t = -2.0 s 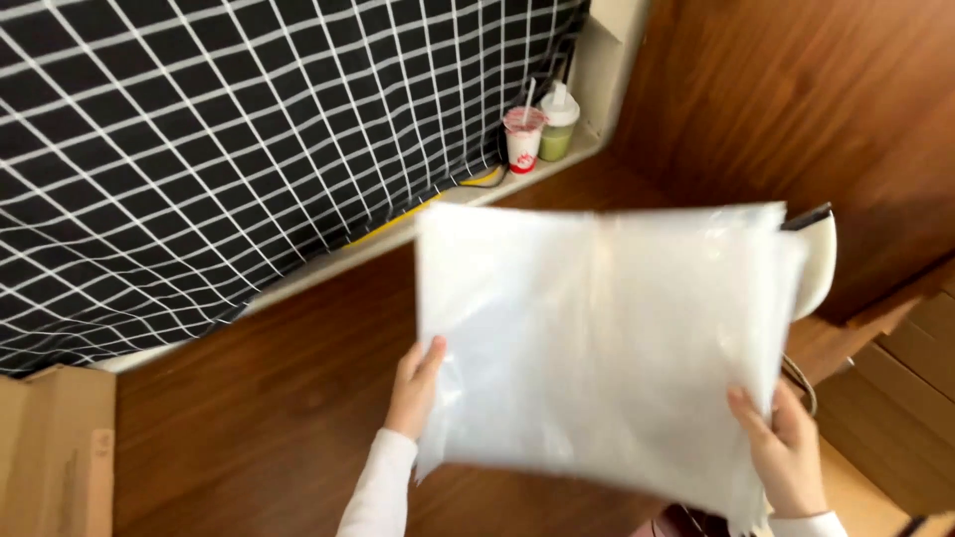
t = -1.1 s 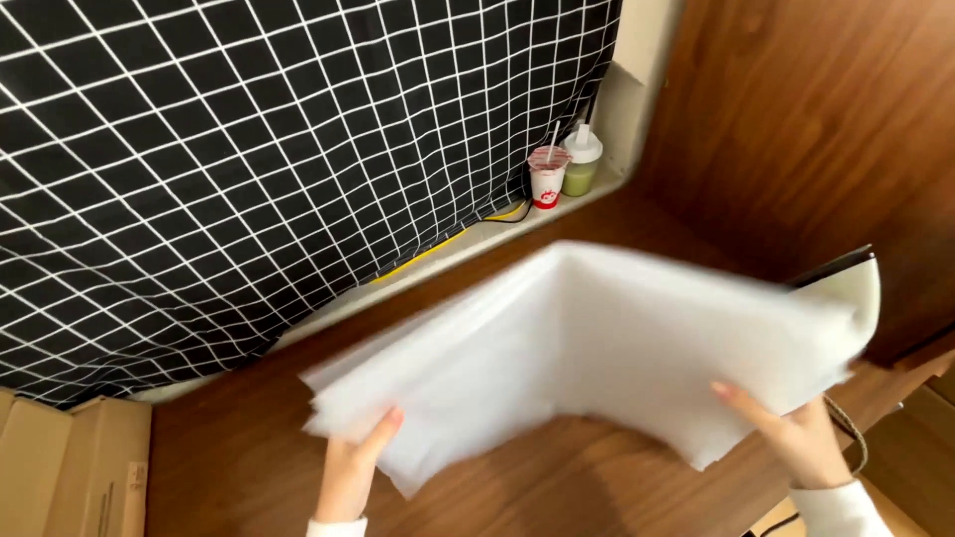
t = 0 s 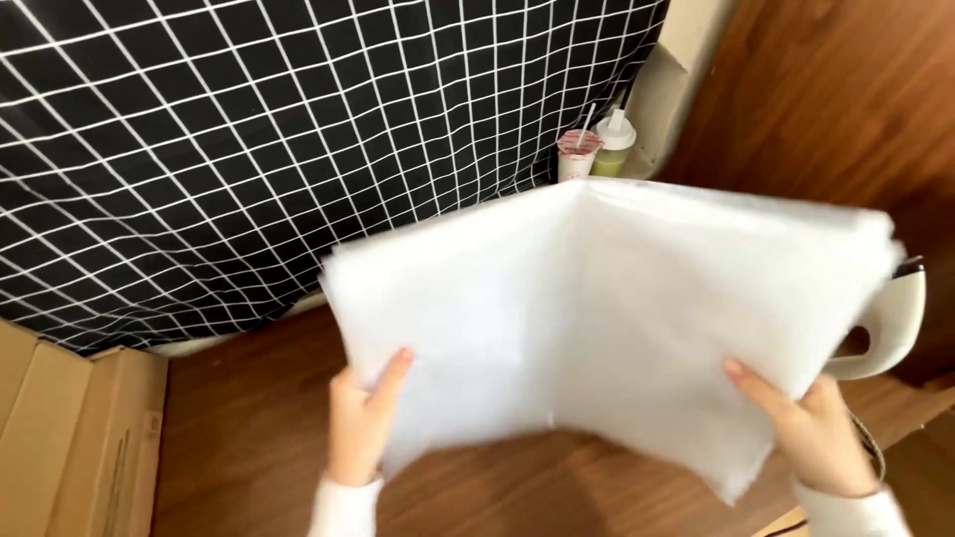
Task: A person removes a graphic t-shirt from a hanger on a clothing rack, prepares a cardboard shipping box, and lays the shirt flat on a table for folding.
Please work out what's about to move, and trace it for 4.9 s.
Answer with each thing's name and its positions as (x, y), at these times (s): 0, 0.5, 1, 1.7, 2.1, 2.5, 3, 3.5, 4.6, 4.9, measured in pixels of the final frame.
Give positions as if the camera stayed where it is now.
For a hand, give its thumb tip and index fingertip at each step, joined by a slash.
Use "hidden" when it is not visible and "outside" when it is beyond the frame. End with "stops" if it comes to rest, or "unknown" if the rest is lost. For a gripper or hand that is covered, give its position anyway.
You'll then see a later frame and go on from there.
stack of translucent plastic bags: (575, 313) (538, 432) (554, 406) (601, 309) (628, 214) (633, 202) (623, 205) (623, 205) hidden hidden
left hand: (406, 356)/(408, 346) (405, 432)/(418, 430) (411, 438)/(411, 433) (526, 260)/(558, 227) (606, 114)/(609, 118) (609, 108)/(616, 84) (547, 365)/(525, 342) outside outside unknown
right hand: (731, 369)/(739, 338) (673, 424)/(673, 418) (683, 362)/(670, 354) (688, 316)/(687, 313) (683, 266)/(697, 268) (675, 260)/(681, 254) (680, 330)/(685, 314) (701, 457)/(691, 445) outside unknown

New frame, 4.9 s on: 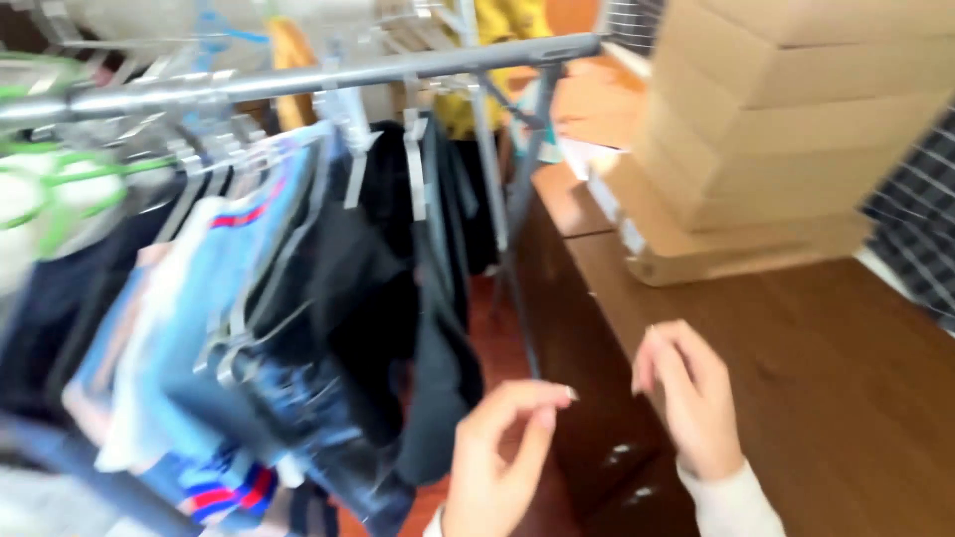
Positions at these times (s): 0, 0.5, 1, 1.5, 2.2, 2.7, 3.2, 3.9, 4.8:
black graphic t-shirt: (445, 328) (438, 348) (495, 362) (478, 396) (470, 405) (504, 421) (570, 477) (634, 479) outside
silver wire hanger: (485, 149) (400, 177) (403, 220) (403, 260) (356, 202) (353, 191) (353, 191) (353, 191) hidden
left hand: (545, 405)/(566, 399) (407, 232)/(410, 218) (469, 285)/(435, 304) (477, 352)/(448, 379) (457, 355)/(475, 343) (482, 369)/(491, 371) (483, 406)/(496, 383) (480, 421)/(469, 415) (536, 314)/(550, 314)
right hand: (653, 333)/(651, 385) (394, 179)/(400, 176) (459, 208)/(449, 203) (448, 234)/(459, 252) (424, 172)/(425, 196) (513, 409)/(530, 395) (580, 373)/(566, 360) (803, 427)/(789, 401) outside

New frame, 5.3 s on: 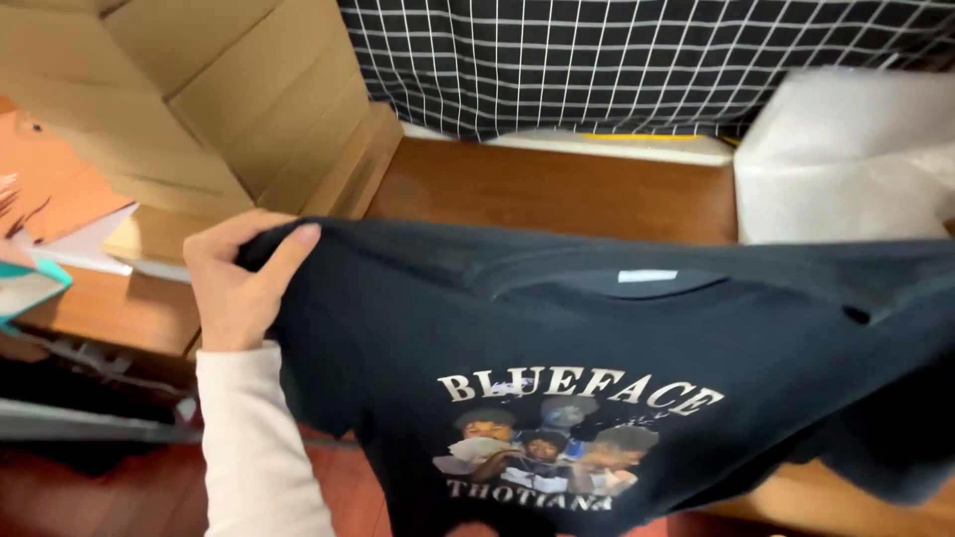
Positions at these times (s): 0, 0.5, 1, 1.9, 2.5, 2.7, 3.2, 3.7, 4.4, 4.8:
black graphic t-shirt: (575, 410) (589, 280) (583, 292) (574, 301) (574, 301) (574, 301) (574, 301) (574, 301) (556, 295) (562, 293)
left hand: (314, 229)/(306, 221) (442, 100)/(434, 123) (483, 154)/(457, 167) (436, 194)/(423, 170) (504, 283)/(488, 253) (471, 355)/(455, 317) (459, 372)/(444, 339) (739, 337)/(768, 285) (774, 300)/(763, 247) (754, 259)/(759, 249)

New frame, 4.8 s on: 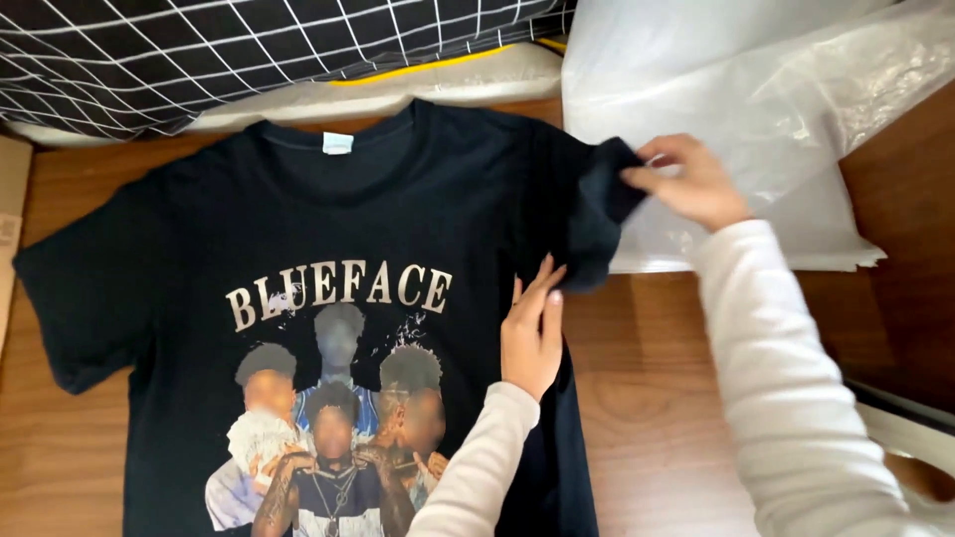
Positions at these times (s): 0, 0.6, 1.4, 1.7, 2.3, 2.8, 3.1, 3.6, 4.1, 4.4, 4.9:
black graphic t-shirt: (343, 358) (349, 360) (349, 360) (365, 358) (361, 359) (357, 350) (361, 351) (373, 353) (366, 349) stops
left hand: (555, 293)/(566, 266) (546, 192)/(549, 156) (205, 471)/(199, 448) outside outside (440, 409)/(424, 409) (562, 314)/(533, 275) (589, 257)/(572, 283) (587, 256)/(561, 256) (587, 257)/(562, 269) (586, 262)/(566, 282)
right hand: (630, 176)/(639, 156) (593, 187)/(603, 153) (586, 392)/(595, 392) (588, 509)/(619, 526) (607, 525)/outside outside outside outside outside outside outside

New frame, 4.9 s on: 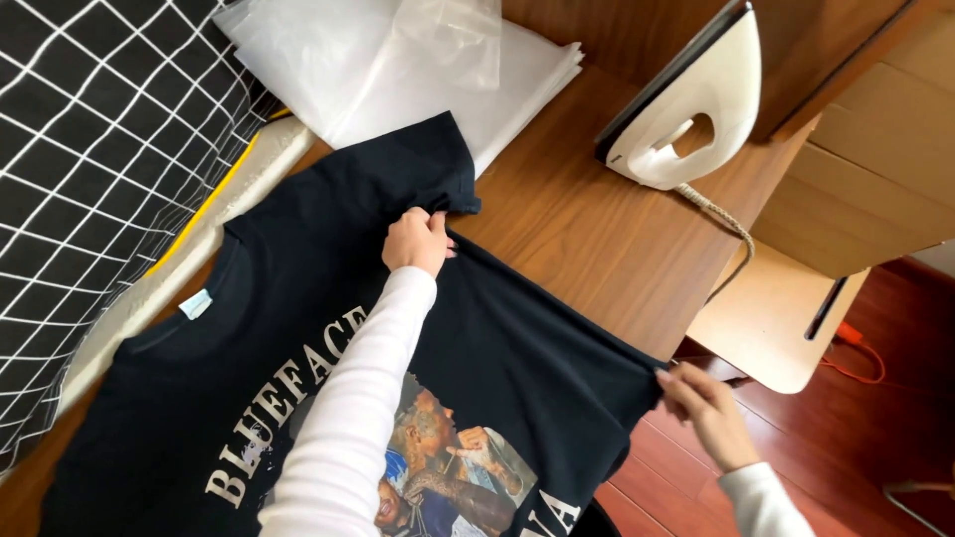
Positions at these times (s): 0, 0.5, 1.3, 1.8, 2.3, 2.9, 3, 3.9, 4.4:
black graphic t-shirt: (358, 418) (360, 428) (352, 444) stops
left hand: (438, 211)/(441, 237) (437, 210)/(431, 232) (427, 386)/(406, 355) outside (182, 511)/(141, 510) outside (178, 472)/(114, 471) (245, 525)/(187, 524) outside
right hand: (662, 375)/(671, 405) (736, 340)/(737, 375) (598, 359)/(600, 325) (574, 341)/(575, 295) (269, 421)/(228, 393) (249, 425)/(210, 412) (251, 425)/(211, 403) (397, 281)/(378, 244) (520, 283)/(503, 247)

